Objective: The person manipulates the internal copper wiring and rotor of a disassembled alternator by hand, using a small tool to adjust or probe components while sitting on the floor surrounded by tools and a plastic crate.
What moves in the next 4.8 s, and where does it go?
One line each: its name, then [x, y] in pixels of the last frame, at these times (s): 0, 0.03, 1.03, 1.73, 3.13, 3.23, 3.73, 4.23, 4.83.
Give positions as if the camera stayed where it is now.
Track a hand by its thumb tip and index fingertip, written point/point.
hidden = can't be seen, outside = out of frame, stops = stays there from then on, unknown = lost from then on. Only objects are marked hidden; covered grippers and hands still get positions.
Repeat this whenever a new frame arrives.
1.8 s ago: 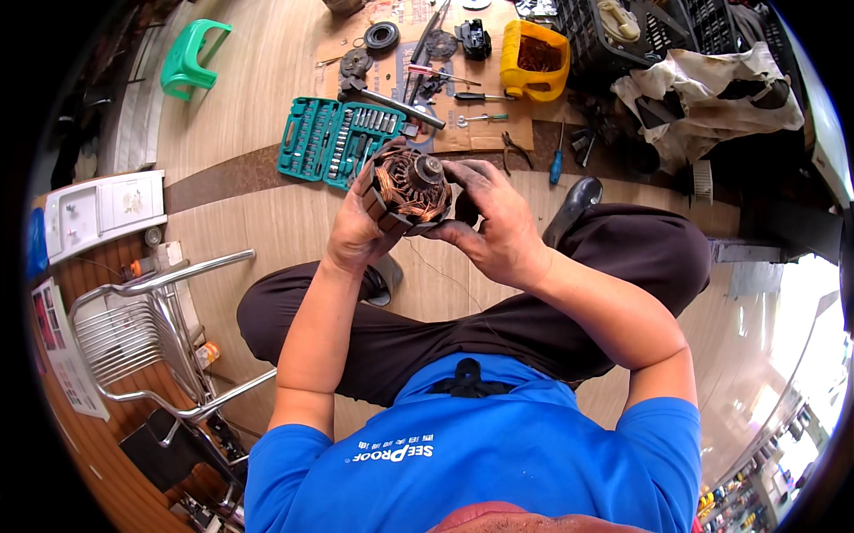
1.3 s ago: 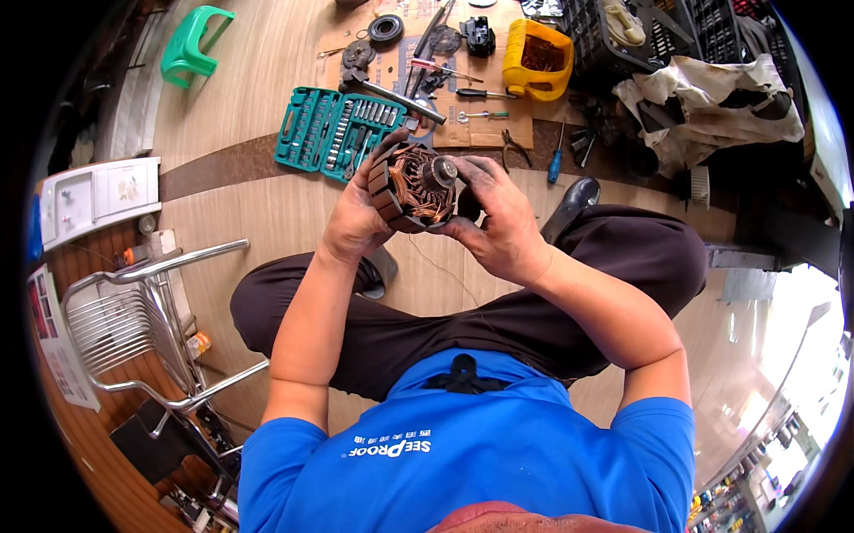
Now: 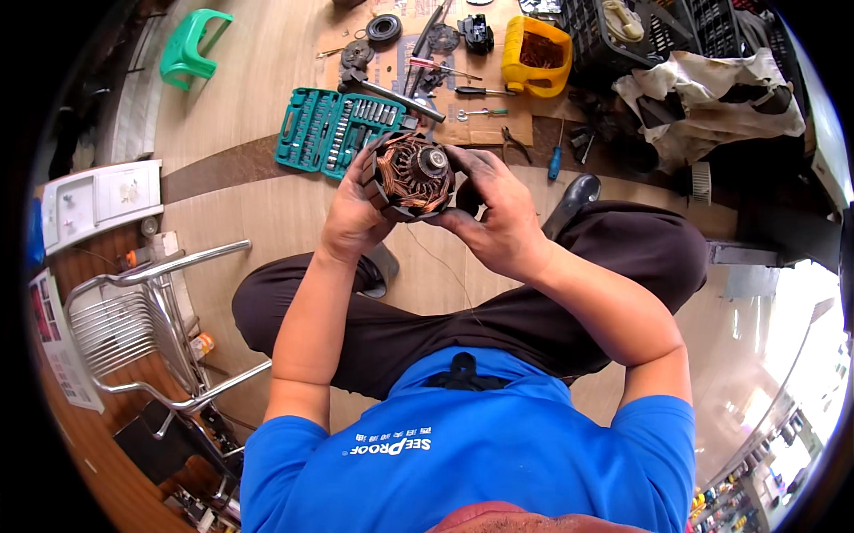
left hand: [396, 208]/[390, 135] [396, 207]/[391, 136] [403, 218]/[403, 135] [400, 214]/[404, 134] [356, 190]/[397, 141] [355, 192]/[399, 142] [350, 178]/[401, 143] [370, 191]/[410, 140] [373, 192]/[410, 141]
right hand: [438, 219]/[448, 146] [439, 219]/[450, 146] [446, 208]/[452, 135] [448, 197]/[451, 126] [442, 207]/[441, 137] [443, 207]/[443, 139] stops

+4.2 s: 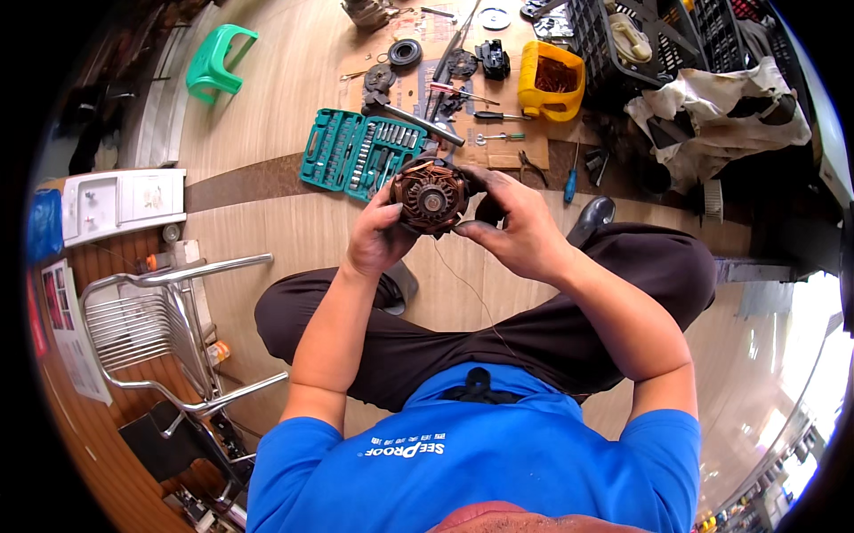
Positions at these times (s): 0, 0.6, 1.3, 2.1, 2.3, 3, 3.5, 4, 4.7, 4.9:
copper-wound motor rotor: [431, 197] [433, 197] [441, 201] [438, 192] [437, 190] stops
left hand: [394, 209]/[431, 163] [396, 210]/[432, 164] [411, 216]/[437, 164] [391, 176]/[438, 161] [389, 176]/[437, 161] [386, 173]/[435, 157] [391, 175]/[431, 154] [401, 190]/[414, 149] [407, 201]/[418, 154] [411, 204]/[416, 156]

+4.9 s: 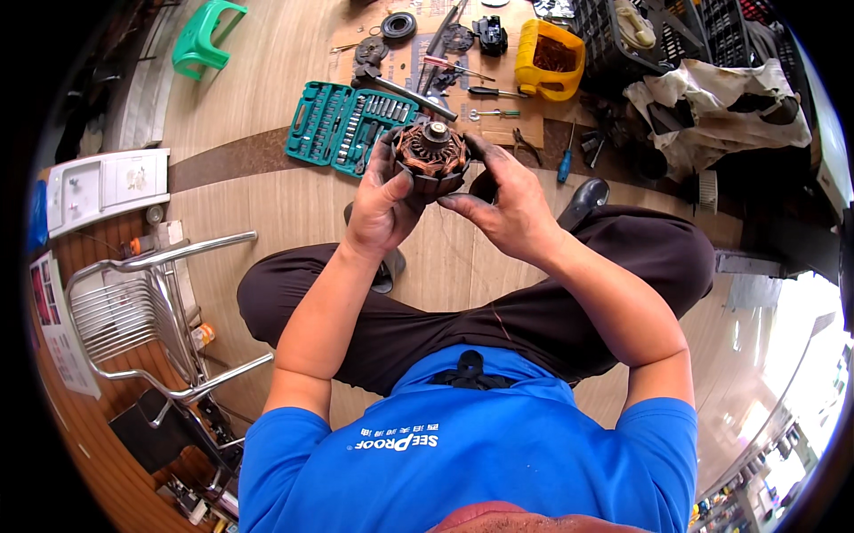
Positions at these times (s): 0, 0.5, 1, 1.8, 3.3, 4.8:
copper-wound motor rotor: [431, 156] [438, 155] [436, 158] [445, 165] [450, 165] [454, 166]
left hand: [405, 176]/[410, 126] [386, 151]/[411, 128] [395, 147]/[425, 135] [407, 154]/[426, 145] [419, 162]/[425, 145] [422, 166]/[425, 146]
right hand: [451, 200]/[467, 133] [457, 188]/[465, 141] [463, 169]/[449, 175] [486, 144]/[460, 183] [474, 159]/[451, 171] [470, 161]/[452, 176]

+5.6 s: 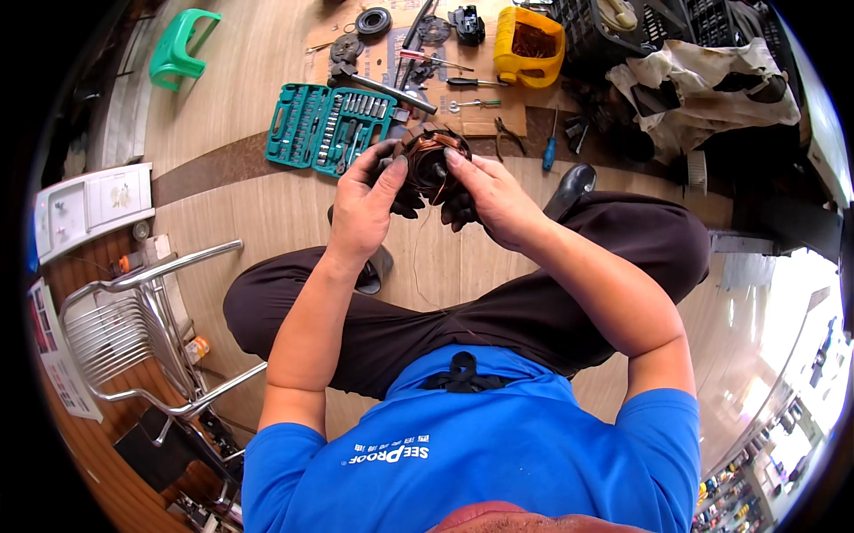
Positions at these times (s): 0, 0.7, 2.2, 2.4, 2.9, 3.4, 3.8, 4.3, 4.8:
copper-wound motor rotor: [432, 160] [432, 163] [414, 155] [416, 155] [419, 152] [413, 157] [411, 158] [412, 154] [422, 164]
left hand: [396, 160]/[402, 143] [394, 159]/[402, 146] [376, 153]/[402, 146] [376, 155]/[406, 148] [378, 153]/[417, 153] [381, 160]/[413, 145] [385, 182]/[400, 132] [407, 181]/[388, 136] [424, 193]/[386, 146]
right hand: [449, 153]/[434, 178] [443, 162]/[431, 180] [438, 171]/[444, 185] [438, 167]/[449, 183] [436, 181]/[444, 171] [434, 194]/[445, 164] [438, 197]/[444, 145] [441, 192]/[443, 135] [438, 200]/[442, 129]

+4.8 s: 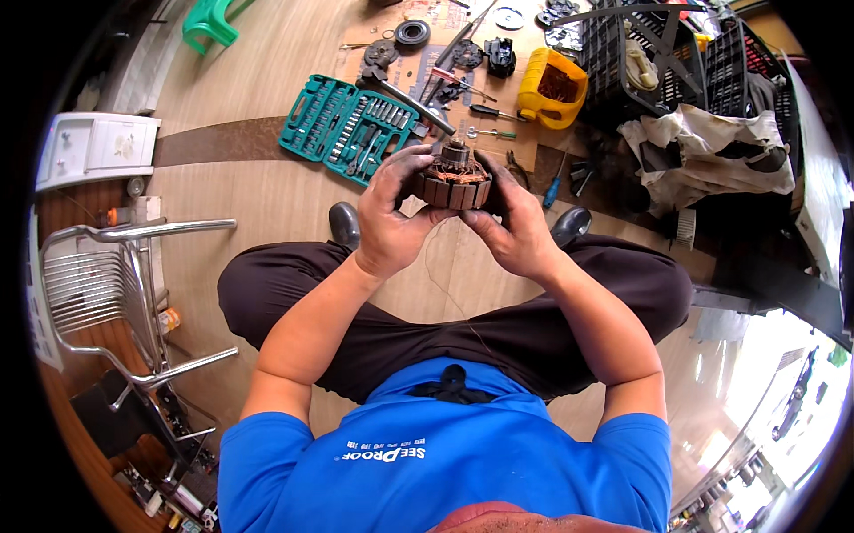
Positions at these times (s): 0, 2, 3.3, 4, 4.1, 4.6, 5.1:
copper-wound motor rotor: [454, 181] [418, 155] [424, 162] [469, 184] [464, 178] [459, 176] [461, 169]
dark-handled pliers: [515, 165] [512, 162] [520, 167] [576, 125] [563, 125] [543, 136] [552, 145]
left hand: [447, 208]/[426, 157] [433, 194]/[419, 126] [400, 179]/[418, 141] [456, 192]/[475, 157] [453, 186]/[470, 153] [444, 184]/[462, 155] [469, 201]/[454, 141]
right hand: [462, 217]/[478, 153] [520, 163]/[538, 170] [496, 163]/[496, 171] [531, 129]/[535, 123] [519, 132]/[528, 120] [499, 143]/[519, 117] [527, 172]/[536, 124]

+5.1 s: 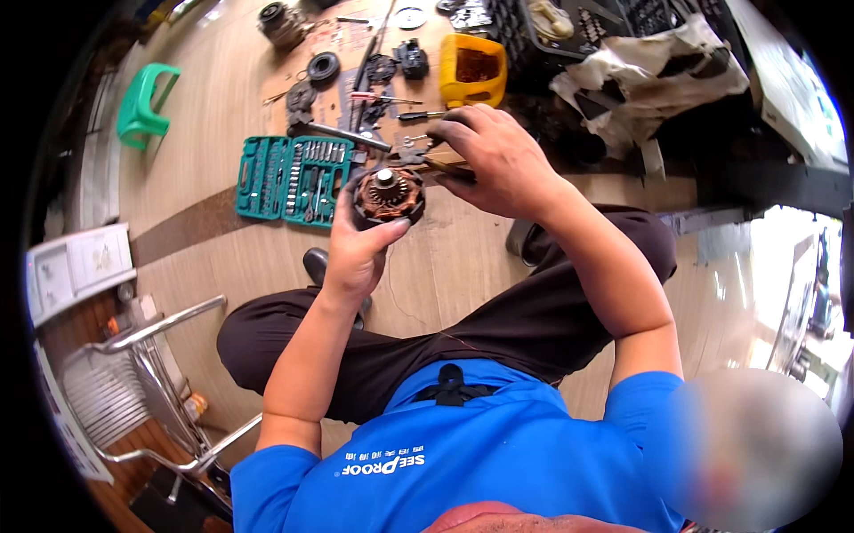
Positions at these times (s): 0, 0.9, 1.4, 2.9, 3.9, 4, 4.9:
copper-wound motor rotor: [388, 196] [387, 206] [385, 209] [386, 216] [358, 201] [357, 203] [388, 189]
dark-handled pliers: [430, 160] [418, 191] [414, 194] [415, 198] [475, 177] [465, 171] hidden
left hand: [403, 224]/[375, 171] [404, 221]/[376, 182] [402, 218]/[380, 187] [397, 219]/[385, 192] [367, 215]/[347, 180] [369, 220]/[344, 182] [416, 220]/[360, 161]
right hand: [448, 177]/[437, 129] [449, 186]/[428, 164] [443, 190]/[424, 167] [441, 188]/[431, 170] [470, 186]/[486, 179] [457, 181]/[477, 173] [424, 209]/[424, 204]

